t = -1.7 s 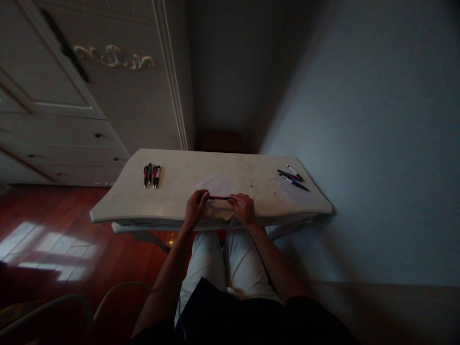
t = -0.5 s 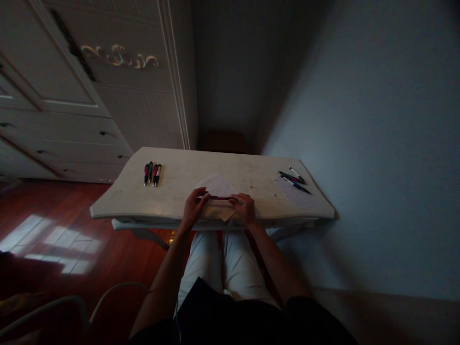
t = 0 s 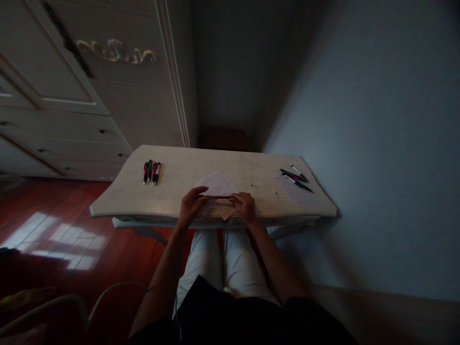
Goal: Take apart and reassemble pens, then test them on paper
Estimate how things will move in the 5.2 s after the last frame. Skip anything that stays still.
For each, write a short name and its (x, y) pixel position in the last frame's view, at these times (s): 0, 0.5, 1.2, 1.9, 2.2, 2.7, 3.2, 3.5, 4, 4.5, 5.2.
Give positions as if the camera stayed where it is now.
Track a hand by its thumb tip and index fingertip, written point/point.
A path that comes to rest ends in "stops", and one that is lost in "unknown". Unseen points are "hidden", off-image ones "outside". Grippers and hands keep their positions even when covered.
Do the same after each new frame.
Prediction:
purple pen with black grip: (220, 196) (221, 196) (219, 196) (222, 195) (226, 190) (233, 187) (229, 188) stops
left hand: (209, 197)/(206, 189) (210, 193)/(211, 193) (208, 194)/(204, 185) (208, 196)/(205, 186) (208, 191)/(210, 188) (207, 180)/(211, 176) (219, 192)/(217, 185) (218, 186)/(218, 191) (217, 188)/(215, 184) (221, 194)/(216, 181) (219, 190)/(217, 184)
right hand: (229, 198)/(227, 197) (229, 197)/(227, 197) (230, 197)/(228, 196) (230, 196)/(229, 195) (235, 193)/(234, 192) (242, 189)/(241, 189) (238, 189)/(236, 188) stops

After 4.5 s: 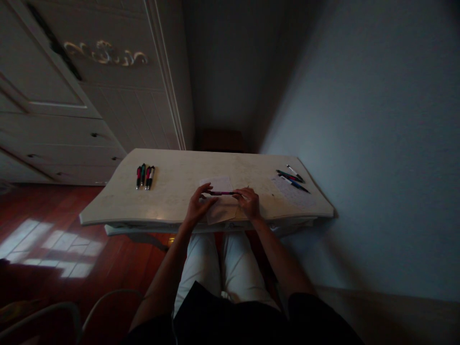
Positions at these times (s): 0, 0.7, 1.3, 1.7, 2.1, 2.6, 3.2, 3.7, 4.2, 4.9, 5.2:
small metal pen tip: (249, 186) (249, 186) (249, 186) (249, 186) (249, 186) (250, 186) (242, 193) (235, 194) (236, 195) hidden hidden
left hand: (216, 198)/(211, 185) (214, 195)/(213, 188) (215, 196)/(213, 187) (216, 198)/(215, 197) (214, 198)/(216, 197) (209, 196)/(211, 194) (209, 196)/(210, 194) (208, 196)/(209, 193) (210, 197)/(211, 195) (212, 194)/(213, 191) (214, 195)/(214, 198)
right hand: (232, 193)/(231, 193) (232, 194)/(232, 193) (231, 195)/(231, 193) (230, 197)/(229, 196) (228, 197)/(227, 197) (249, 186)/(247, 180) (243, 194)/(242, 194) (239, 194)/(238, 193) (237, 196)/(235, 194) (241, 194)/(240, 193) (242, 193)/(241, 192)

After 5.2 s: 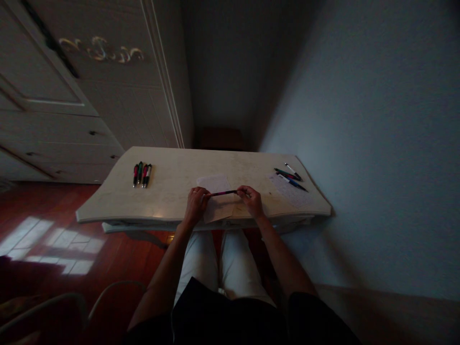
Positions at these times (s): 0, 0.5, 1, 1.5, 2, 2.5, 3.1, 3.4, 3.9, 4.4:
purple pen with black grip: (221, 193) (223, 192) (223, 192) (222, 193) (222, 193) (223, 195) (214, 188) (194, 187) (180, 198) (187, 199)
small metal pen tip: hidden hidden hidden hidden hidden hidden (229, 182) (210, 185) (206, 197) (201, 212)
left hand: (210, 194)/(210, 196) (209, 193)/(211, 199) (208, 192)/(210, 193) (213, 196)/(209, 189) (213, 196)/(209, 188) (212, 196)/(213, 198) (207, 194)/(204, 193) (172, 186)/(181, 191) (166, 179)/(178, 184) (172, 182)/(176, 187)

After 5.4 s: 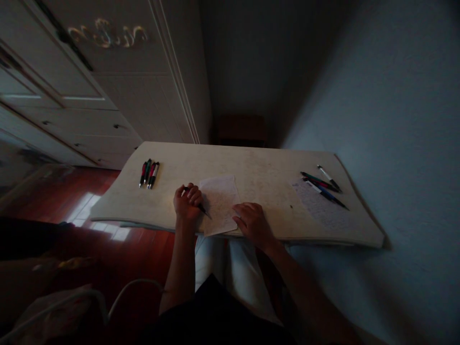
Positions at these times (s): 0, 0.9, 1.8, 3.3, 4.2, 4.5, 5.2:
purple pen with black grip: (196, 202) (204, 197) (233, 202) (237, 207) stops
small metal pen tip: (210, 218) (213, 216) (213, 206) (219, 215) stops
left hand: (184, 185)/(187, 189) (196, 183)/(199, 181) (202, 207)/(207, 197) (210, 208)/(211, 201) stops
right hand: (234, 218)/(230, 209) (214, 210)/(214, 204) (214, 204)/(220, 202) (221, 214)/(223, 213) stops

